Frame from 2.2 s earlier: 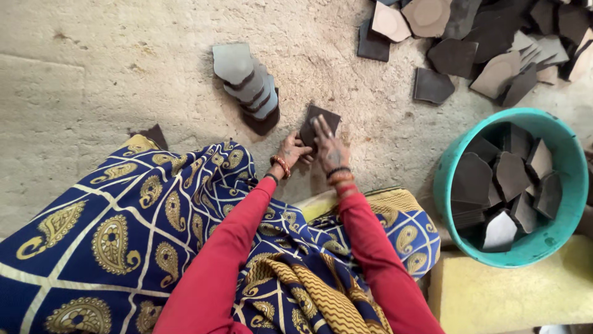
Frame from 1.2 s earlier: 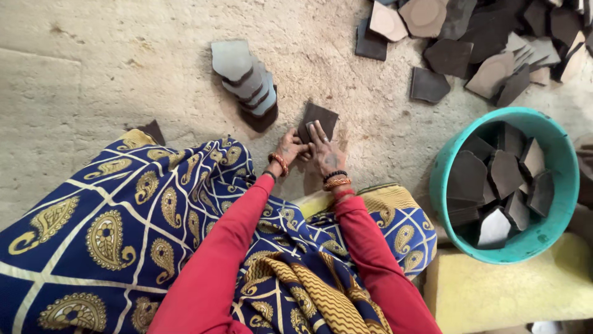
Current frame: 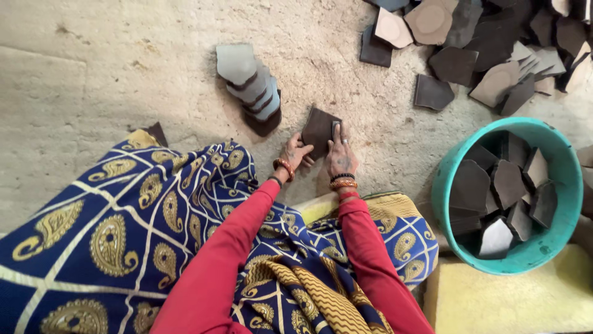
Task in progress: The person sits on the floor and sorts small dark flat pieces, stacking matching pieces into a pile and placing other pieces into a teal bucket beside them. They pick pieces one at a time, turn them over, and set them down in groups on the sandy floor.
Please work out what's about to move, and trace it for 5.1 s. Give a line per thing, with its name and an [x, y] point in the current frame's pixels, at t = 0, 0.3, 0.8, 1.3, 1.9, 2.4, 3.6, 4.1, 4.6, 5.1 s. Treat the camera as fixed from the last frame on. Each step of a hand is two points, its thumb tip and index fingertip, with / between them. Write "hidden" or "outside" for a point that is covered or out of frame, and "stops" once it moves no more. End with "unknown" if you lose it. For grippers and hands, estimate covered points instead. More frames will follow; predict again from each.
small grey rubbing pad: [336, 125] [326, 116] [313, 108] [323, 116] [336, 117] [330, 113] [308, 107] [324, 121] [326, 116] [312, 126]
right hand: [330, 140]/[339, 121] [320, 130]/[324, 108] [313, 126]/[315, 104] [318, 130]/[322, 108] [331, 130]/[337, 108] [323, 122]/[326, 98] [305, 122]/[306, 98] [320, 132]/[325, 110] [324, 131]/[324, 109] [311, 140]/[310, 117]

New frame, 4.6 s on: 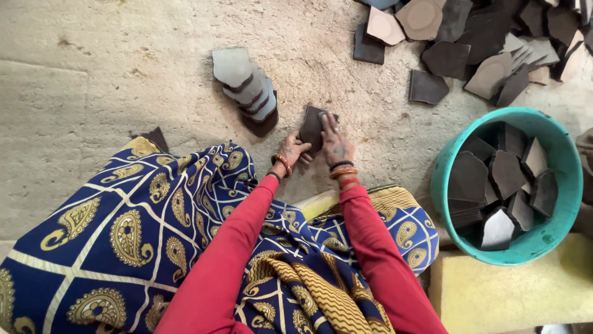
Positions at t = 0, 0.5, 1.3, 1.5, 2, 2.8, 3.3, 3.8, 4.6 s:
small grey rubbing pad: [323, 116] [310, 126] [316, 122] [330, 112] [329, 115] [333, 118] [326, 113] [325, 110] [311, 111]
right hand: [322, 130]/[322, 108] [310, 140]/[308, 117] [318, 135]/[319, 113] [327, 125]/[329, 104] [326, 128]/[329, 106] [326, 130]/[332, 109] [320, 125]/[324, 102] [320, 120]/[323, 98] [311, 126]/[313, 103]

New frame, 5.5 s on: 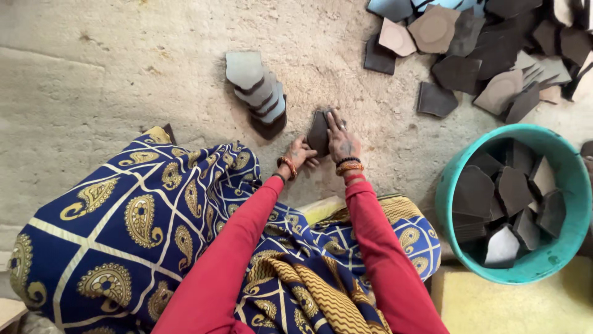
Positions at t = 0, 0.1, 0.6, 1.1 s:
small grey rubbing pad: [328, 112] [326, 118] [342, 122] [337, 124]
right hand: [323, 126]/[323, 103] [324, 133]/[327, 110] [340, 135]/[342, 111] [335, 136]/[336, 113]

